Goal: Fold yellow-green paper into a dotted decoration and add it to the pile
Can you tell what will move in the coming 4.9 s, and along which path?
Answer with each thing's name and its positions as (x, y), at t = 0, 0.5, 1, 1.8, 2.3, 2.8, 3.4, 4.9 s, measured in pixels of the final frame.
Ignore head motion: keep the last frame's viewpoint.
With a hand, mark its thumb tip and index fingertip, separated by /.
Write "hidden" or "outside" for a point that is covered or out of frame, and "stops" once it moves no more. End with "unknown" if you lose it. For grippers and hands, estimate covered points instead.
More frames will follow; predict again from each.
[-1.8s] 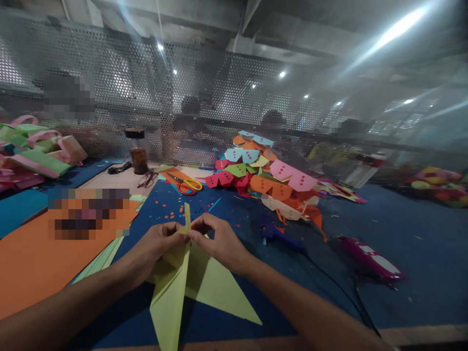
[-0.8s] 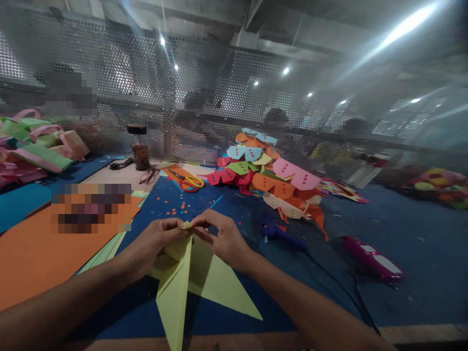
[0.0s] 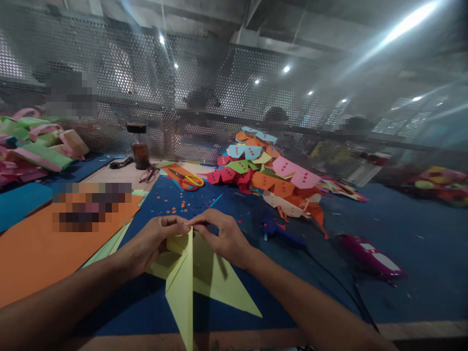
right hand: (195, 225)/(186, 226) (191, 223)/(192, 222) (190, 225)/(194, 225) (187, 229)/(195, 232) (186, 229)/(195, 233) (189, 231)/(197, 239) (186, 228)/(195, 239) (188, 226)/(199, 238)

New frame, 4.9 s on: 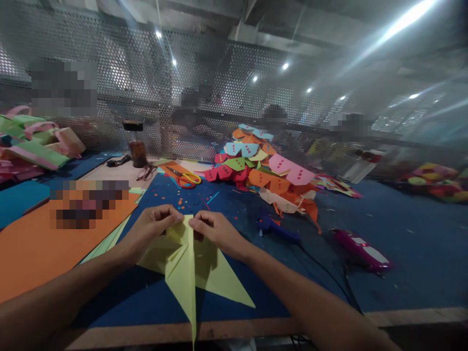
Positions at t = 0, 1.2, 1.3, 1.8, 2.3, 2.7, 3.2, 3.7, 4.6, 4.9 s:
folded yellow-green paper: (183, 258) (184, 257) (185, 253) (185, 250) (185, 249) (185, 249) (188, 246) (186, 245) (189, 237) (187, 233)
left hand: (187, 217)/(178, 225) (184, 213)/(174, 221) (183, 210)/(173, 220) (184, 212)/(175, 217) (184, 214)/(175, 217) (183, 211)/(172, 216) (181, 205)/(170, 217) (181, 204)/(172, 216) (179, 200)/(179, 208) (189, 218)/(188, 221)
right hand: (184, 222)/(195, 234) (180, 241)/(192, 246) (181, 238)/(193, 245) (184, 233)/(194, 242) (184, 233)/(195, 242) (185, 232)/(199, 242) (187, 231)/(198, 240) (184, 232)/(196, 241) (190, 222)/(196, 230) (189, 222)/(193, 231)

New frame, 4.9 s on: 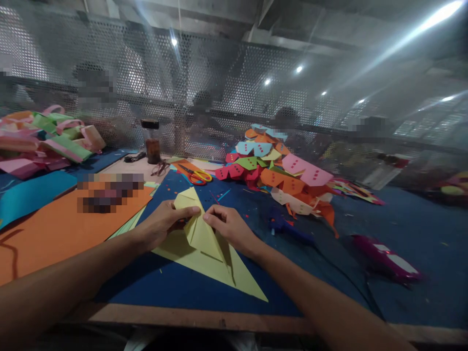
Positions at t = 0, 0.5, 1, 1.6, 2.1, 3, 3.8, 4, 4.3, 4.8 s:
folded yellow-green paper: (200, 225) (197, 224) (193, 221) (188, 214) (187, 206) (186, 203) (187, 200) (189, 200) stops
left hand: (203, 211)/(200, 214) (205, 212)/(201, 216) (204, 217)/(199, 215) (201, 205)/(195, 211) (201, 208)/(193, 208) (201, 209)/(194, 202) (202, 214)/(193, 207) (201, 216)/(193, 209) (201, 219)/(195, 212) (202, 213)/(198, 212)

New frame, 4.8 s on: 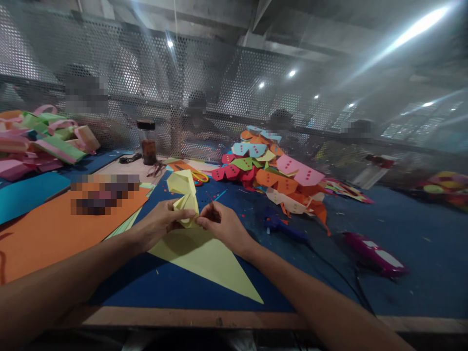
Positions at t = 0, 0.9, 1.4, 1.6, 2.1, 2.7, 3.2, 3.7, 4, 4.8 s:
folded yellow-green paper: (188, 199) (186, 198) (187, 198) (188, 197) (196, 192) (197, 192) (197, 192) (192, 196) (189, 197) (191, 209)
left hand: (199, 213)/(195, 212) (199, 219)/(190, 215) (201, 217)/(191, 217) (201, 217)/(192, 218) (202, 222)/(199, 216) (199, 223)/(202, 213) (198, 222)/(200, 209) (200, 218)/(200, 214) (201, 215)/(195, 215) (202, 222)/(199, 219)
right hand: (194, 219)/(202, 219) (194, 225)/(199, 232) (193, 225)/(199, 233) (192, 227)/(198, 234) (199, 214)/(203, 226) (198, 214)/(202, 225) (199, 214)/(203, 225) (198, 218)/(203, 229) (194, 224)/(200, 233) (208, 200)/(205, 213)

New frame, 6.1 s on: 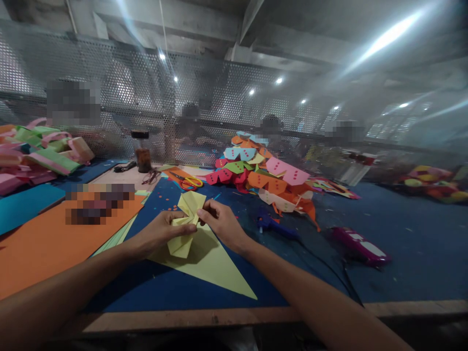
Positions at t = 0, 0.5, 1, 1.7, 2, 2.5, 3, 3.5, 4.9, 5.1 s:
folded yellow-green paper: (187, 220) (187, 224) (188, 226) (187, 224) (187, 223) (185, 219) (185, 217) (187, 215) (190, 206) (191, 205)
right hand: (195, 210)/(201, 217) (199, 205)/(205, 218) (204, 200)/(206, 219) (196, 206)/(202, 224) (193, 210)/(200, 225) (191, 213)/(199, 223) (189, 215)/(196, 222) (191, 213)/(198, 220) (192, 212)/(199, 217) (194, 209)/(200, 214)

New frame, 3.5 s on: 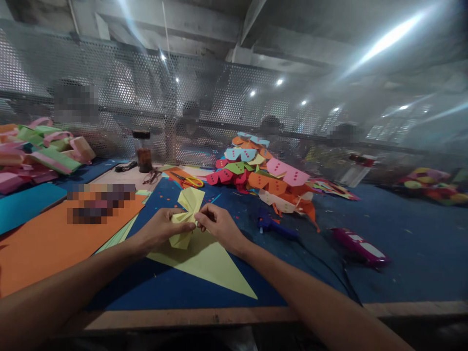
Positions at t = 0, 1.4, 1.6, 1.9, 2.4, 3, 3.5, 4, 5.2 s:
folded yellow-green paper: (188, 214) (191, 206) (193, 205) (196, 202) (201, 211) (199, 197) (200, 199) (198, 201) (185, 200)
right hand: (193, 213)/(199, 220) (194, 212)/(200, 217) (196, 209)/(201, 214) (199, 205)/(203, 210) (198, 207)/(202, 214) (200, 213)/(196, 217) (198, 208)/(198, 216) (198, 210)/(193, 213) (197, 214)/(200, 213)

